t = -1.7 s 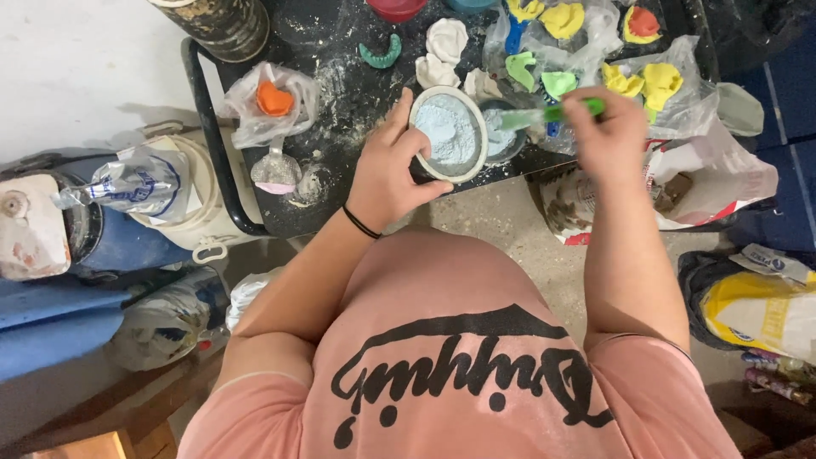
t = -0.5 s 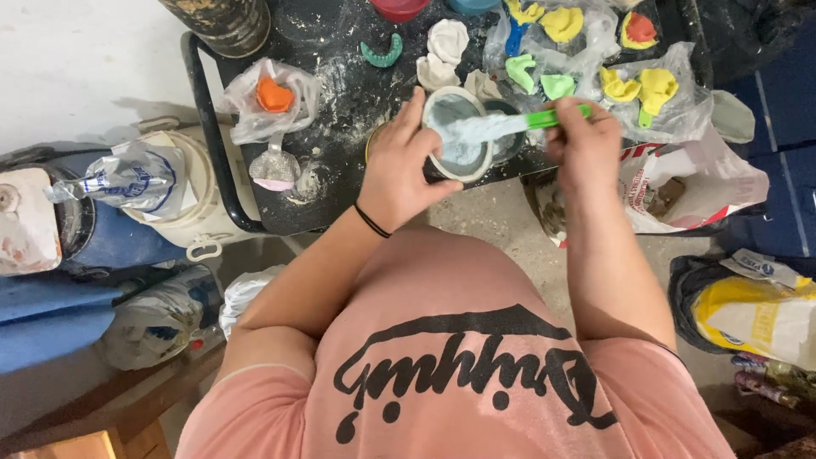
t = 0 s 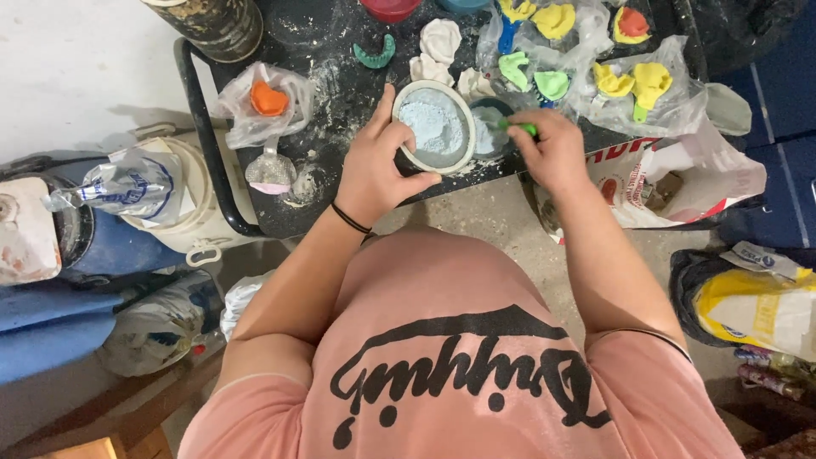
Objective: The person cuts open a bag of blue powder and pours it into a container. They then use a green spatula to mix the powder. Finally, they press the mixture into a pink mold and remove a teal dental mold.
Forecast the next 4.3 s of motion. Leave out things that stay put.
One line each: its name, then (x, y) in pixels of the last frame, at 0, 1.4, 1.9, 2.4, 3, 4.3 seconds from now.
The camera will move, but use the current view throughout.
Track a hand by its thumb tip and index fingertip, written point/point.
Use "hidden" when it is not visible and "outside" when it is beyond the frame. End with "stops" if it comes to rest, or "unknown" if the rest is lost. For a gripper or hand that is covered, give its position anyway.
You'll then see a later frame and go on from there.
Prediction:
metal can of blue powder: (432, 128) (448, 140) (442, 133) (428, 131) (413, 138) (282, 30)
green-handled spatula: (513, 128) (481, 140) (534, 113) (514, 125) (521, 126) (513, 127)
left hand: (436, 176)/(406, 154) (454, 188)/(429, 165) (449, 182)/(419, 162) (433, 177)/(402, 157) (416, 185)/(387, 165) (251, 74)/(226, 79)
right hand: (512, 125)/(514, 118) (505, 118)/(495, 126) (570, 92)/(556, 100) (510, 122)/(512, 114) (528, 122)/(528, 119) (463, 164)/(478, 138)

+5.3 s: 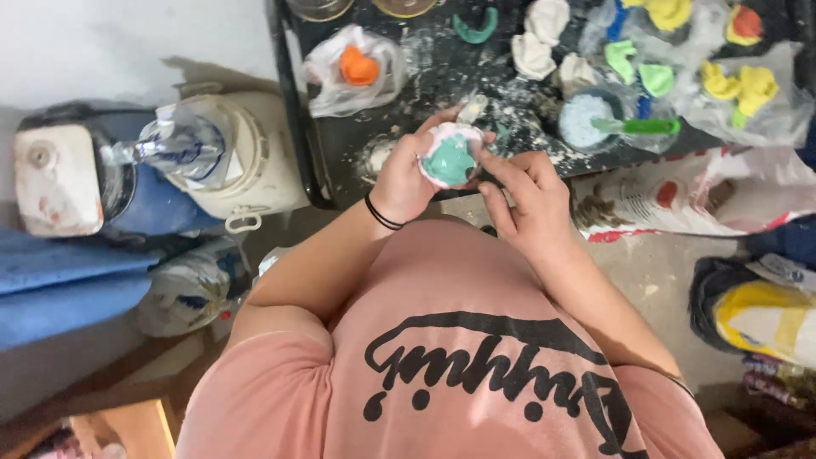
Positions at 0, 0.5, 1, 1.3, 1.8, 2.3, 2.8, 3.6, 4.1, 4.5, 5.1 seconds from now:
pink dental impression tray: (454, 145) (498, 178) (522, 167) (526, 148) (545, 144) (553, 129) (558, 136) (572, 141) (575, 135) stops
teal dental cast: (449, 161) (501, 191) (523, 178) (521, 164) (548, 160) (554, 142) (549, 142) (565, 146) (566, 138) stops
left hand: (437, 132)/(464, 110) (500, 155)/(535, 124) (511, 150)/(538, 116) (503, 132)/(542, 107) (542, 158)/(545, 123) (542, 136)/(528, 91) (555, 156)/(558, 123) (547, 139)/(556, 114) (567, 170)/(549, 99) (571, 177)/(559, 93) (564, 169)/(564, 91)
right hand: (489, 180)/(484, 156) (537, 189)/(519, 166) (544, 203)/(517, 177) (576, 174)/(592, 141) (582, 157)/(578, 145) (597, 148)/(585, 124) (590, 148)/(582, 145) (594, 166)/(601, 121) (595, 163)/(615, 125) (589, 167)/(632, 114) (589, 163)/(622, 112)

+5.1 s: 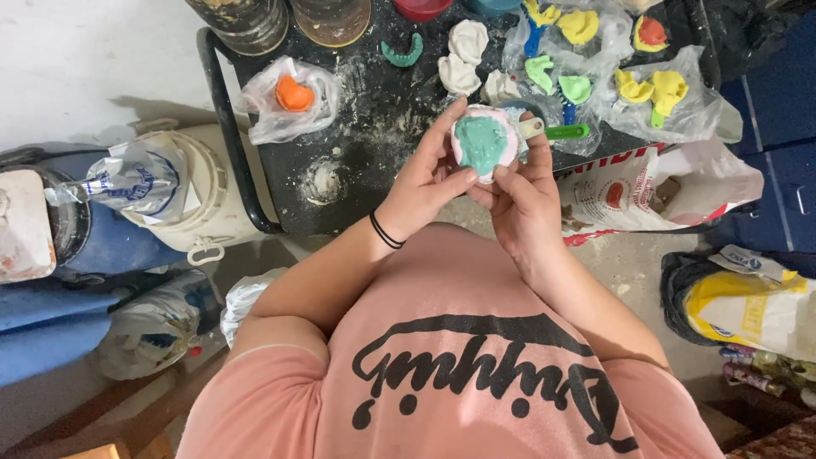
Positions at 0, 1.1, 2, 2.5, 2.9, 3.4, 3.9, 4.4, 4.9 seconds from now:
pink dental impression tray: (488, 140) (486, 160) (478, 175) (477, 171) (480, 171) (485, 170) (484, 171) (472, 197) (482, 169)
teal dental cast: (481, 143) (476, 162) (463, 176) (460, 171) (464, 177) (471, 177) (471, 178) (464, 192) (370, 93)
left hand: (475, 173)/(462, 101) (462, 164)/(474, 148) (450, 194)/(500, 137) (454, 196)/(486, 132) (451, 199)/(478, 160) (459, 199)/(481, 168) (461, 198)/(480, 169) (464, 191)/(477, 168) (373, 95)/(386, 104)
right hand: (502, 167)/(528, 117) (509, 159)/(512, 110) (494, 160)/(487, 117) (488, 167)/(479, 129) (492, 173)/(486, 128) (496, 175)/(489, 127) (497, 173)/(484, 129) (486, 184)/(470, 135) (513, 180)/(518, 107)

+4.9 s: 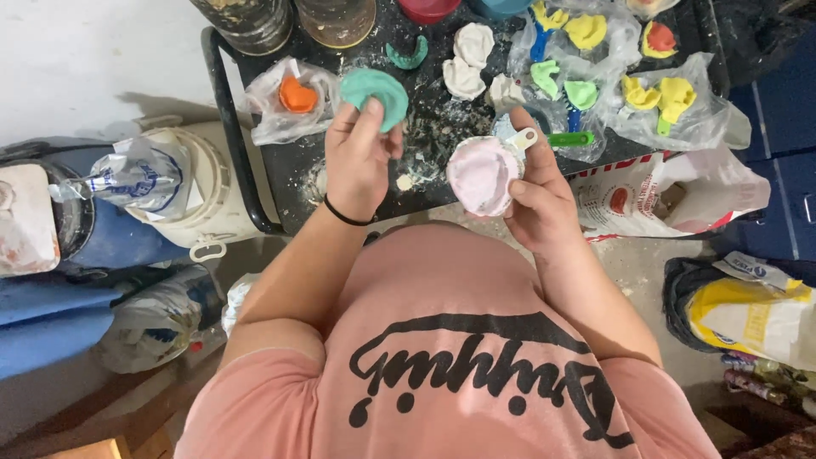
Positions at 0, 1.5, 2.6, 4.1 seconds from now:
pink dental impression tray: (485, 175) (515, 179) (420, 98) (464, 110)
teal dental cast: (374, 98) (426, 143) (344, 164) (427, 174)
left hand: (376, 101)/(389, 110) (367, 120)/(430, 136) (292, 151)/(346, 158) (391, 149)/(431, 167)
right hand: (516, 187)/(523, 114) (562, 168)/(536, 132) (406, 126)/(417, 125) (442, 188)/(448, 167)

